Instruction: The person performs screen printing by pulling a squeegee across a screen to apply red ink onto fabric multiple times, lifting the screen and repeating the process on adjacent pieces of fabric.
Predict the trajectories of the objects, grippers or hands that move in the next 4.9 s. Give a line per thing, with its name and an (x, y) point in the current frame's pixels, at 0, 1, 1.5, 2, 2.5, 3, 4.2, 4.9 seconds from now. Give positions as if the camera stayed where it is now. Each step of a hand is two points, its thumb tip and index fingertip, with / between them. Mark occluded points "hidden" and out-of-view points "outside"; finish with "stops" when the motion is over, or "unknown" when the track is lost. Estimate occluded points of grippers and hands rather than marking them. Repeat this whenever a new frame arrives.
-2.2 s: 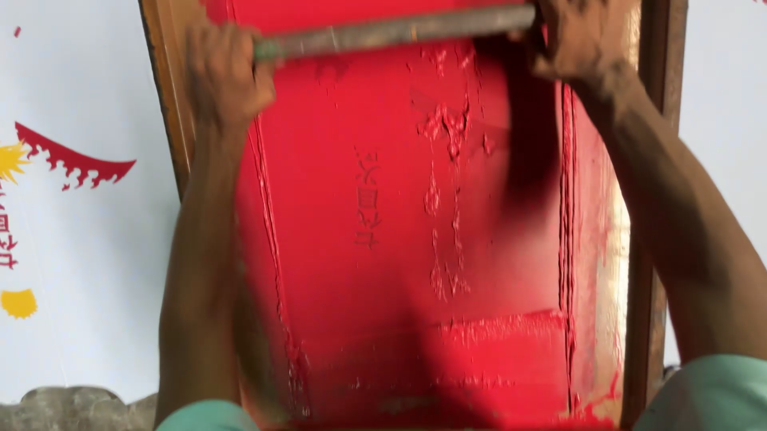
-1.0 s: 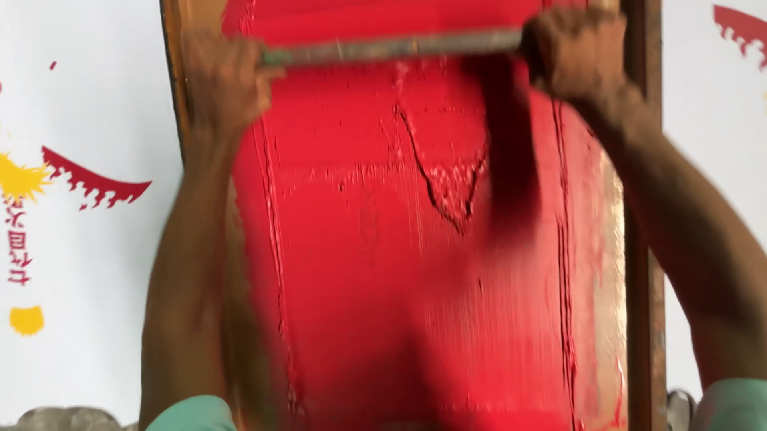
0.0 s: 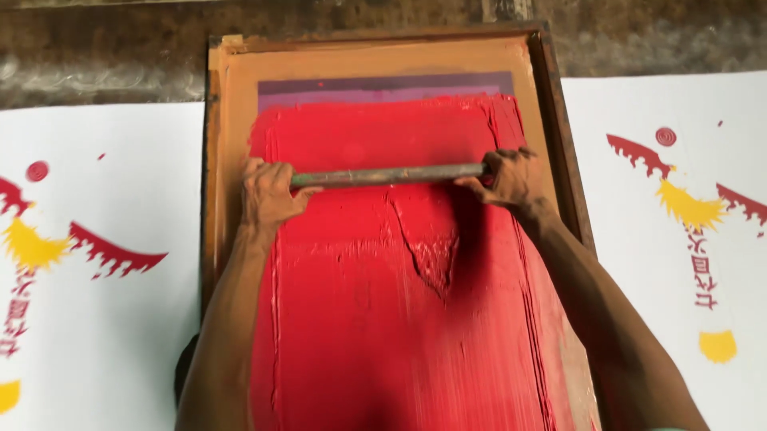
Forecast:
wooden squeegee: (388, 176) outside outside outside outside outside outside outside
wooden printing screen with red ink: (398, 281) (398, 281) (398, 281) (398, 285) (443, 308) (460, 288) (403, 284) (403, 284)
left hand: (324, 189)/(288, 186) outside outside outside outside outside outside outside
right hand: (457, 189)/(490, 177) outside outside outside outside outside outside outside

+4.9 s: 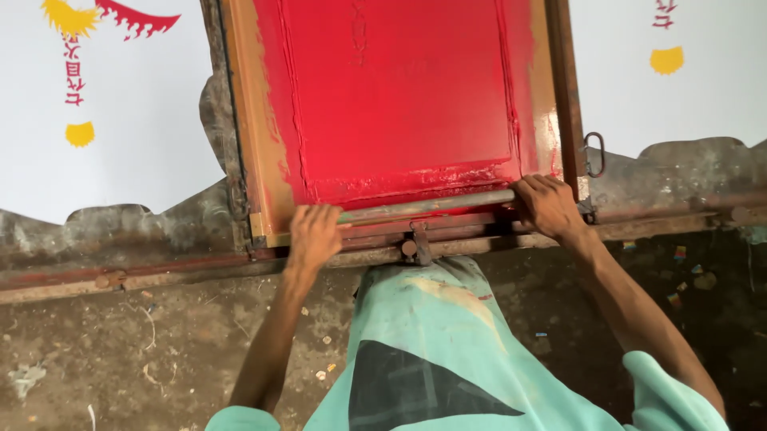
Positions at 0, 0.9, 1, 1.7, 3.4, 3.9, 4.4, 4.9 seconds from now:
wooden squeegee: (427, 207) (418, 187) (419, 175) outside outside outside outside (392, 9)
left hand: (332, 221)/(336, 211) (329, 207)/(331, 189) (329, 185)/(329, 170) outside outside outside outside (327, 23)/(306, 20)
right hand: (513, 202)/(517, 188) (506, 195)/(500, 162) (507, 175)/(504, 154) outside outside outside unknown

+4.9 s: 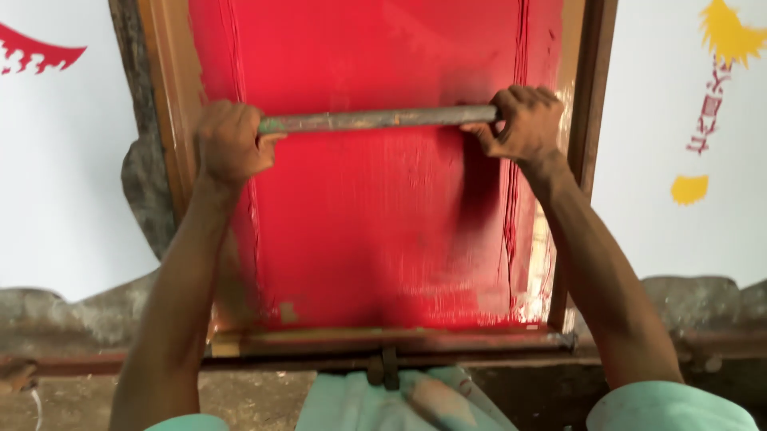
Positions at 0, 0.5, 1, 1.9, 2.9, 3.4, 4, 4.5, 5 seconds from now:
wooden squeegee: (379, 119) (379, 361) (383, 412) (334, 355) (415, 380) (399, 356) (415, 381) (408, 383) (401, 360)
wooden printing screen with red ink: (383, 108) (383, 108) (383, 108) (331, 68) (421, 123) (399, 96) (391, 108) stops
left hand: (285, 130)/(255, 131) (289, 375)/(275, 366) (282, 421)/(275, 413) (22, 327)/(57, 307) (168, 340)/(155, 340) (189, 317)/(181, 315) (313, 405)/(311, 390) (302, 398)/(291, 400) (286, 376)/(284, 370)
right hand: (465, 128)/(503, 120) (457, 357)/(485, 340) (458, 411)/(480, 394) (549, 278)/(544, 272) (656, 315)/(645, 312) (594, 295)/(601, 295) (510, 391)/(512, 369) (507, 373)/(514, 358) (500, 365)/(503, 349)

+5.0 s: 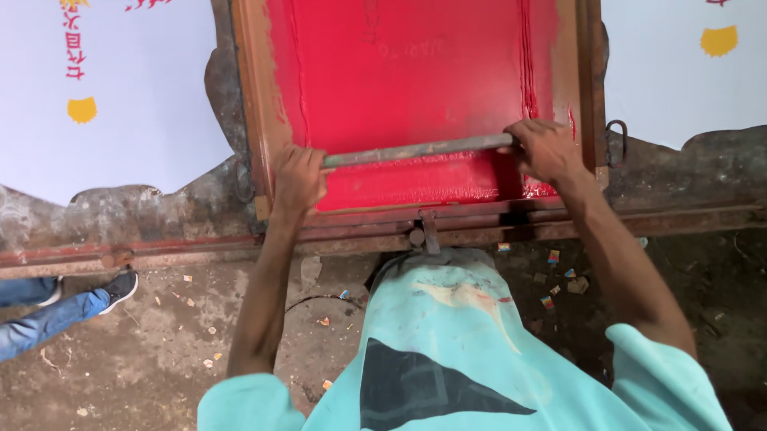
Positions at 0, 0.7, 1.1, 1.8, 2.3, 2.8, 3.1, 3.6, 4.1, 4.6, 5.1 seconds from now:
wooden squeegee: (419, 151) outside outside (394, 62) (408, 83) outside outside outside (417, 185) (410, 227) (419, 223)
wooden printing screen with red ink: (413, 54) (413, 54) (413, 54) (413, 54) (413, 54) (413, 54) (413, 54) (413, 54) (413, 54) (413, 54) (400, 38)
left hand: (325, 172)/(323, 159) outside outside (311, 65)/(303, 53) (315, 81)/(308, 79) outside outside (320, 7)/(302, 4) (329, 199)/(324, 188) (335, 241)/(323, 223) (186, 165)/(201, 169)
right hand: (510, 158)/(510, 138) outside outside (468, 59)/(485, 46) (480, 74)/(498, 66) outside outside outside (486, 185)/(511, 178) (479, 230)/(500, 207) (613, 128)/(620, 137)

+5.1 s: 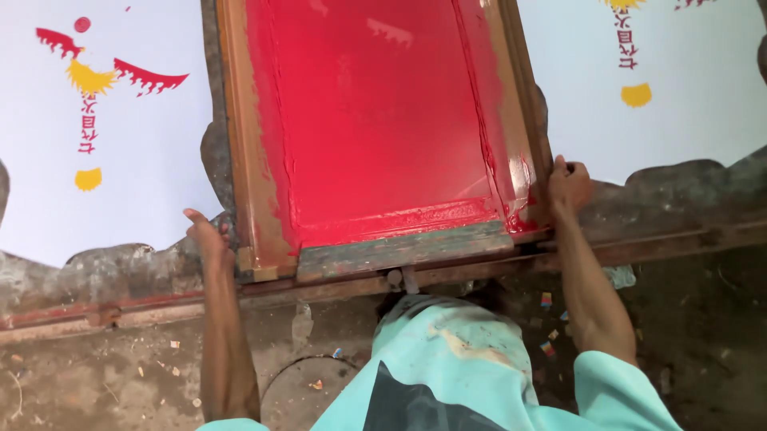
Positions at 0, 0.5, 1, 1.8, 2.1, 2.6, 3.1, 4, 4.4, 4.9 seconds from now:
wooden squeegee: (404, 251) (432, 230) (471, 229) (444, 245) (451, 219) (437, 190) (427, 235) (431, 263) (387, 11) (387, 7)
wooden printing screen with red ink: (378, 102) (402, 95) (456, 114) (415, 103) (407, 136) stops
left hand: (189, 212)/(200, 217) (183, 210)/(194, 207) (259, 204)/(265, 211) (268, 232)/(262, 233) (335, 223)/(317, 215) (366, 207)/(359, 200) (349, 245)/(350, 235) (338, 276)/(343, 262) (309, 21)/(303, 13) (305, 9)/outside
right hand: (561, 157)/(569, 165) (624, 119)/(618, 133) (671, 136)/(663, 141) (587, 160)/(595, 157) (563, 182)/(573, 166) (511, 182)/(514, 169) (502, 220)/(504, 210) (518, 248)/(515, 233) outside outside

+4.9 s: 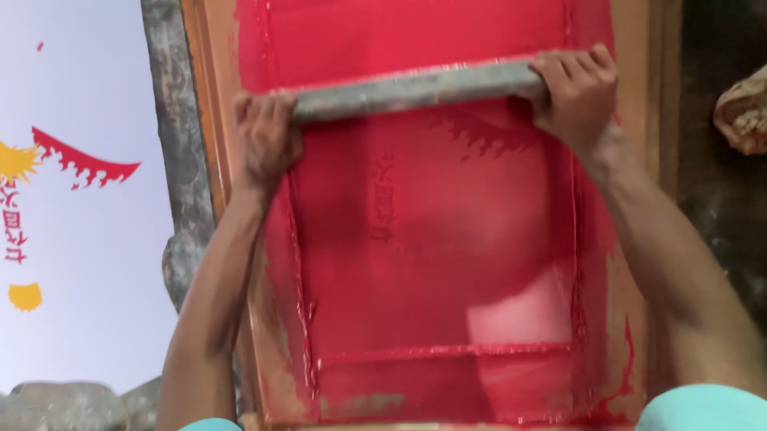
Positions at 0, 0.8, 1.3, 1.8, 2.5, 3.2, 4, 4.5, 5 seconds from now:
wooden squeegee: (417, 91) (445, 177) (453, 117) (460, 63) (460, 375) (409, 15) outside (451, 31) (449, 79)
left hand: (284, 114)/(290, 96) (306, 199)/(309, 191) outside (347, 69)/(336, 71) (366, 351)/(369, 349) (288, 26)/(293, 12) outside unknown
right hand: (539, 77)/(542, 67) (578, 195)/(591, 178) unknown

